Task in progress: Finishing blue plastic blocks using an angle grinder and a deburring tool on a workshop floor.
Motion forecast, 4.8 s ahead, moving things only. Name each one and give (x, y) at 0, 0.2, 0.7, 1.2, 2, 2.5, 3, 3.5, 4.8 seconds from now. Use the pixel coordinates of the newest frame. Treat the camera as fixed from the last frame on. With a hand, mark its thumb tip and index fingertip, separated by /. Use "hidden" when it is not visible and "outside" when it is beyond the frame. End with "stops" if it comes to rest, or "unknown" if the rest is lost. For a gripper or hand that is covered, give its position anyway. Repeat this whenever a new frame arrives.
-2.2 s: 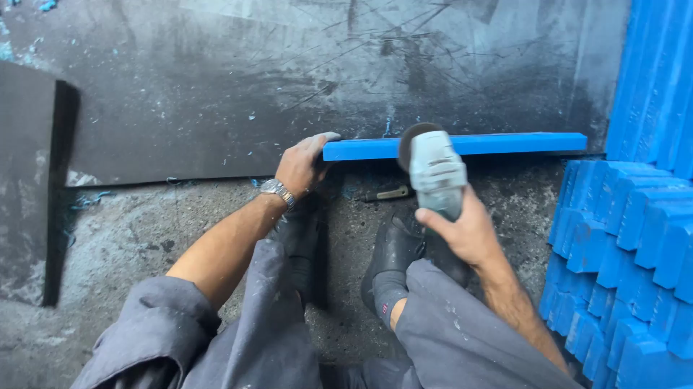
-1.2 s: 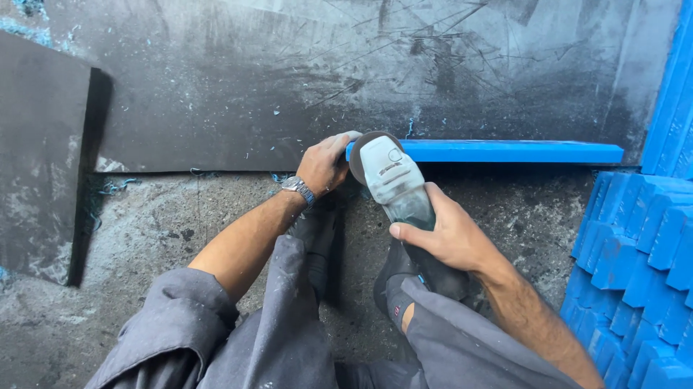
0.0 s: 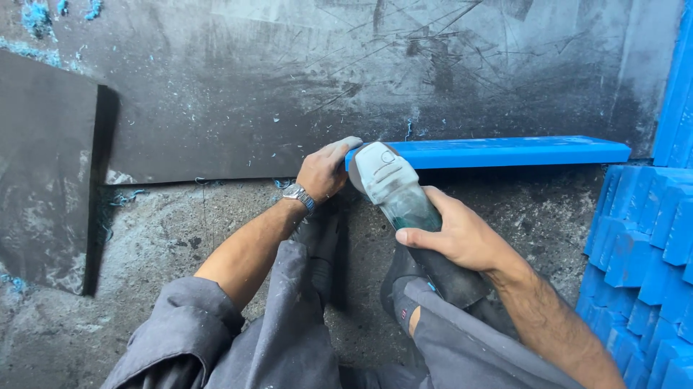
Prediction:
blue plastic block with two holes: (487, 152) (487, 153) (489, 158) (487, 162) (437, 145) (438, 145) (438, 143) (416, 106) (687, 142)
angle grinder: (409, 211) (425, 212) (597, 241) (506, 226) (561, 221) (547, 223) (603, 217) (576, 244) outside
left hand: (348, 165)/(358, 142) (349, 163)/(360, 141) (352, 168)/(367, 144) (389, 180)/(399, 145) (335, 161)/(350, 136) (333, 161)/(350, 136) (334, 159)/(349, 134) (323, 112)/(310, 80) (629, 216)/outside
right hand: (400, 238)/(401, 197) (418, 237)/(417, 204) (587, 253)/(582, 230) (491, 241)/(495, 213) (553, 222)/(547, 209) (536, 234)/(532, 217) (611, 210)/(585, 206) (580, 248)/(560, 228) outside

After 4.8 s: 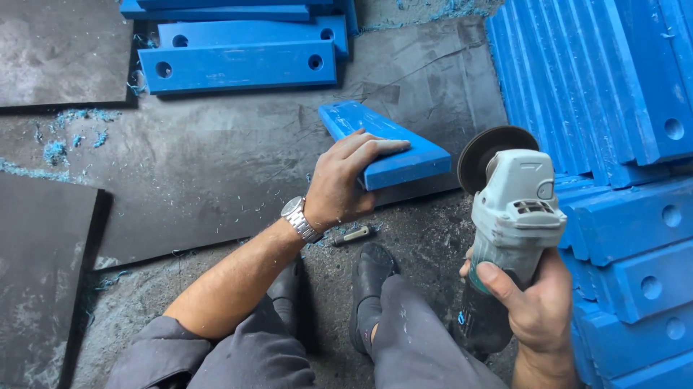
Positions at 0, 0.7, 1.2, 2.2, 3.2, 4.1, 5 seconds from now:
blue plastic block with two holes: (379, 138) (367, 137) (359, 138) (366, 143) (369, 150) (301, 181) (297, 165)
angle grinder: (511, 246) (463, 247) (462, 248) (513, 261) (536, 285) (452, 267) (446, 251)
left hand: (392, 184)/(404, 143) (393, 190)/(396, 146) (388, 187)/(391, 146) (384, 189)/(392, 149) (375, 200)/(400, 167) (231, 249)/(253, 247) (283, 207)/(271, 176)
right hand: (483, 266)/(499, 225) (437, 280)/(460, 222) (434, 284)/(453, 230) (491, 281)/(496, 237) (530, 296)/(513, 267) (436, 286)/(464, 261) (427, 270)/(450, 246)

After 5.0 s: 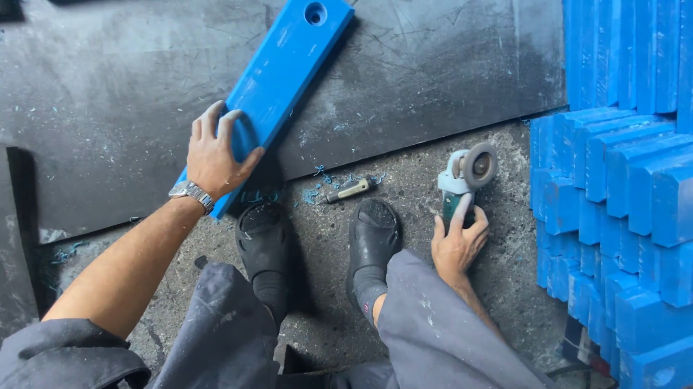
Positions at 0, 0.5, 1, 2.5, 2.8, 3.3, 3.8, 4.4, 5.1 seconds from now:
blue plastic block with two holes: (271, 92) (261, 100) (251, 142) (259, 147) (264, 144) (255, 150) (303, 135) (369, 100) (365, 107)
angle grinder: (459, 197) (450, 200) (446, 213) stops
small hand deburring tool: (352, 189) (352, 189) (343, 188) (392, 126) (394, 107) (396, 78) (406, 96) (314, 122) (320, 112)
left hand: (258, 152)/(236, 111) (261, 159)/(237, 100) (238, 184)/(249, 135) (300, 168)/(284, 110) (299, 170)/(283, 110) (261, 189)/(239, 125) (245, 189)/(212, 132) (296, 174)/(267, 113) (301, 170)/(272, 114)
right hand: (435, 218)/(466, 195) (425, 227)/(441, 203) (334, 206)/(324, 192) (384, 136)/(396, 135) (360, 122)/(367, 113) (387, 81)/(398, 78) (407, 97)/(414, 92) (308, 132)/(302, 122) (296, 159)/(301, 151)

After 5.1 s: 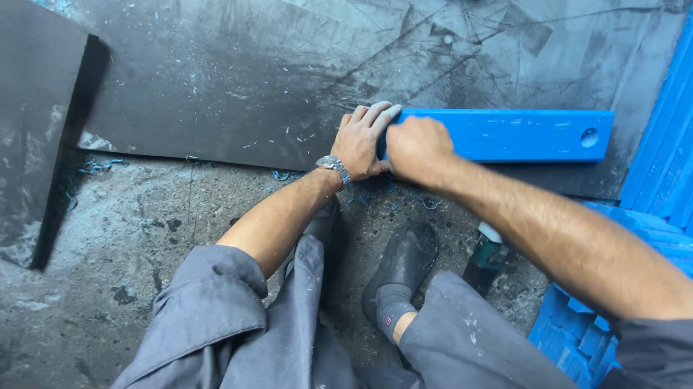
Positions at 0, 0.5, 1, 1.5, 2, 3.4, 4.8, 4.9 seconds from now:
blue plastic block with two holes: (489, 135) (491, 130) (460, 152) (423, 168) (377, 154) outside hidden hidden
blue plastic block with two holes: hidden hidden hidden hidden outside outside (378, 167) (371, 157)
small hand deburring tool: (446, 122) (453, 117) (380, 292) (429, 237) (482, 190) outside (518, 212) (531, 180)
left hand: (393, 165)/(396, 105) (386, 172)/(389, 108) (363, 175)/(371, 117) (366, 204)/(396, 153) (310, 216)/(333, 158) (498, 184)/(499, 147) (352, 208)/(391, 128) (353, 198)/(387, 122)
right hand: (398, 155)/(404, 149) (444, 126)/(446, 117) (394, 296)/(378, 291) (411, 229)/(405, 243) (489, 153)/(482, 163) outside (491, 224)/(509, 182) (523, 195)/(538, 162)

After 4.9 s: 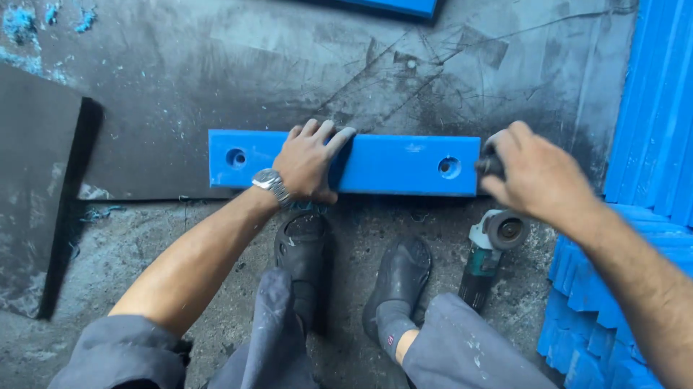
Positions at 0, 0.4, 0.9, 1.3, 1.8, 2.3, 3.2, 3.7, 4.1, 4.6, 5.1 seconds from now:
blue plastic block with two holes: (344, 162) (337, 155) (330, 156) (333, 155) (330, 154) (330, 157) (330, 158) (327, 156) (336, 159) (373, 156) (441, 154)
small hand deburring tool: (491, 165) (475, 153) (448, 148) (456, 163) hidden hidden (447, 167) (426, 158) (486, 159) (463, 158) (386, 157)
left hand: (329, 202)/(351, 127) (340, 190)/(347, 125) (341, 189)/(350, 125) (342, 191)/(350, 126) (340, 189)/(351, 126) (339, 192)/(350, 128) (340, 192)/(350, 129) (339, 190)/(347, 128) (321, 194)/(322, 128) (296, 190)/(287, 131) (347, 194)/(342, 131)
right hand: (485, 181)/(494, 148) (472, 165)/(477, 155) (445, 156)/(459, 149) (450, 171)/(469, 175) (426, 153)/(431, 151) (435, 179)/(442, 183) (448, 171)/(455, 170) (429, 154)/(439, 151) (478, 165)/(491, 160) (459, 166)/(467, 155) (382, 166)/(380, 156)

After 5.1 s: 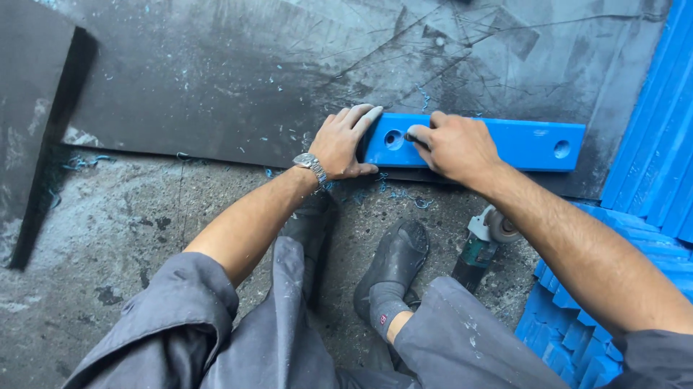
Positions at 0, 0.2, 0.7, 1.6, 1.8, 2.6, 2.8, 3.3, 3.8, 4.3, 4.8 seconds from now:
blue plastic block with two holes: (472, 143) (471, 144) (471, 144) (478, 140) (475, 140) (439, 126) (437, 132) (412, 138) (409, 144) stops
angle grinder: (481, 250) (481, 250) (481, 250) (481, 250) (481, 250) (486, 256) (489, 256) (566, 250) (558, 230) (547, 224) (532, 217)
small hand deburring tool: (420, 138) (408, 128) (408, 163) (409, 224) (372, 225) (392, 207) stops
left hand: (371, 172)/(378, 105) (372, 171)/(377, 107) (374, 172)/(380, 108) (375, 172)/(386, 106) (373, 174)/(394, 114) (343, 145)/(349, 111) (369, 147)/(367, 121) (359, 147)/(360, 127) (360, 150)/(359, 131) (357, 145)/(359, 127) (355, 147)/(361, 127)
right hand: (414, 148)/(413, 137) (411, 133)/(412, 128) (403, 175)/(408, 171) (404, 231)/(404, 219) (371, 240)/(371, 216) (458, 263)/(492, 268) (460, 267)/(490, 267) (560, 282)/(530, 236) (545, 236)/(537, 226) (536, 229)/(531, 218) (515, 223)/(515, 212)

